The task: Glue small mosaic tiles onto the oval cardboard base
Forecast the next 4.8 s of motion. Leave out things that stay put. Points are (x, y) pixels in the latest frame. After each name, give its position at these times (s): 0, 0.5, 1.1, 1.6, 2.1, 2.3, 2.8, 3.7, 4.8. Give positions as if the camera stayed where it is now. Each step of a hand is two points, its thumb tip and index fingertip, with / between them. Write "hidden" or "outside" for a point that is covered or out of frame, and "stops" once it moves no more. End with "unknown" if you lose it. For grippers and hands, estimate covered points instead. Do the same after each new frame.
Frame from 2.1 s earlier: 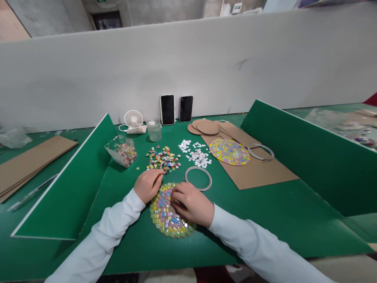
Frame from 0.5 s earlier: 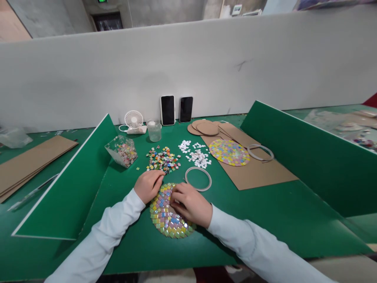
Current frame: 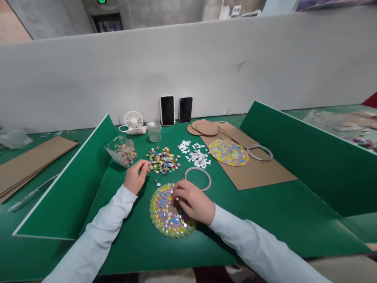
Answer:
small square mosaic tile: (158, 185) (158, 185) (158, 185) (165, 181) (174, 187) stops
left hand: (147, 164)/(150, 166) (150, 176)/(155, 178) (156, 179)/(157, 181) (166, 180)/(164, 182) (172, 187)/(173, 188) (172, 187)/(173, 188) (175, 187)/(174, 187) (174, 188)/(173, 188) (173, 190)/(172, 191)
right hand: (180, 198)/(173, 203) (179, 200)/(172, 207) (178, 201)/(172, 207) (178, 188)/(173, 187) (176, 189)/(175, 191) (177, 187)/(174, 191) (177, 188)/(175, 189) (177, 189)/(174, 190) (177, 191)/(174, 192)

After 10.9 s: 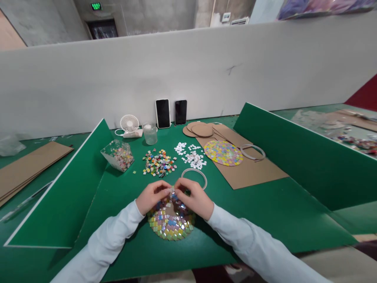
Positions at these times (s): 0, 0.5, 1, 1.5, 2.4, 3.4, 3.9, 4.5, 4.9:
small square mosaic tile: (172, 189) (168, 188) (168, 189) (166, 187) (169, 178) (174, 188) (167, 208) stops
left hand: (173, 190)/(172, 190) (172, 188)/(166, 190) (172, 191)/(166, 190) (169, 186)/(161, 187) (164, 178)/(168, 181) (165, 181)/(171, 191) (157, 175)/(160, 182) stops
right hand: (177, 191)/(177, 195) (190, 168)/(190, 172) (200, 163)/(200, 167) (199, 163)/(200, 167) (188, 171)/(185, 172) (175, 184)/(174, 184) (169, 209)/(168, 209) (167, 211)/(166, 211) (168, 208)/(167, 211)

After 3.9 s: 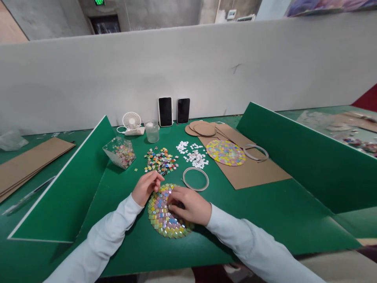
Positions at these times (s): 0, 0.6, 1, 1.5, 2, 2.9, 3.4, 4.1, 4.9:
right hand: (170, 207)/(169, 207) (168, 209)/(167, 209) (169, 206)/(168, 209) (171, 202)/(168, 206) (170, 209)/(167, 212) (168, 210)/(168, 214) (169, 209)/(168, 213) (171, 210)/(168, 213) (177, 212)/(166, 208)

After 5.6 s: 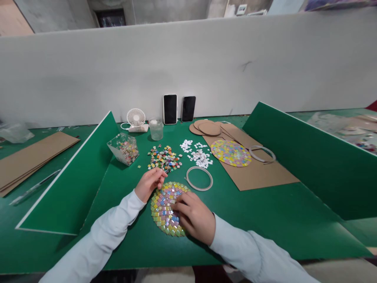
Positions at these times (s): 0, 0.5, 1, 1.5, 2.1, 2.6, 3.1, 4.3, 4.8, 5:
small square mosaic tile: hidden hidden hidden hidden hidden (175, 184) (181, 190) stops
left hand: (163, 169)/(165, 176) (163, 169)/(165, 177) (165, 172)/(164, 175) (159, 181)/(163, 183) (161, 175)/(160, 178) (173, 184)/(176, 186) (179, 190)/(182, 191) (182, 193)/(179, 193) stops
right hand: (180, 212)/(171, 211) (181, 203)/(173, 203) (190, 199)/(178, 186) (195, 197)/(180, 186) (192, 194)/(180, 187) (186, 193)/(177, 189) (182, 193)/(182, 191) (183, 194)/(180, 195) stops

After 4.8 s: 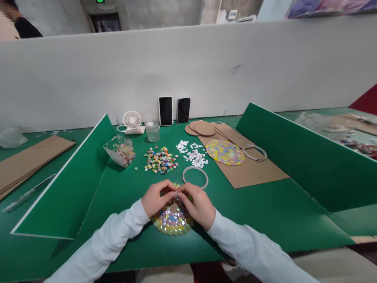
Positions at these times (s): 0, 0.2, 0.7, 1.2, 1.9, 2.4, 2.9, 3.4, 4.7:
small square mosaic tile: (177, 193) (176, 193) (177, 192) (177, 191) (153, 166) (155, 168) (160, 173) (165, 182) (169, 184)
left hand: (177, 194)/(177, 193) (176, 193)/(177, 192) (177, 193)/(176, 192) (177, 192)/(176, 190) (153, 167)/(152, 166) (156, 168)/(154, 168) (160, 170)/(157, 171) (168, 180)/(164, 179) (171, 183)/(166, 180)
right hand: (180, 192)/(177, 196) (180, 192)/(177, 196) (180, 193)/(177, 195) (183, 192)/(182, 195) (201, 161)/(201, 163) (202, 160)/(204, 163) (206, 161)/(202, 162) (205, 162)/(199, 163) (204, 162)/(199, 163)

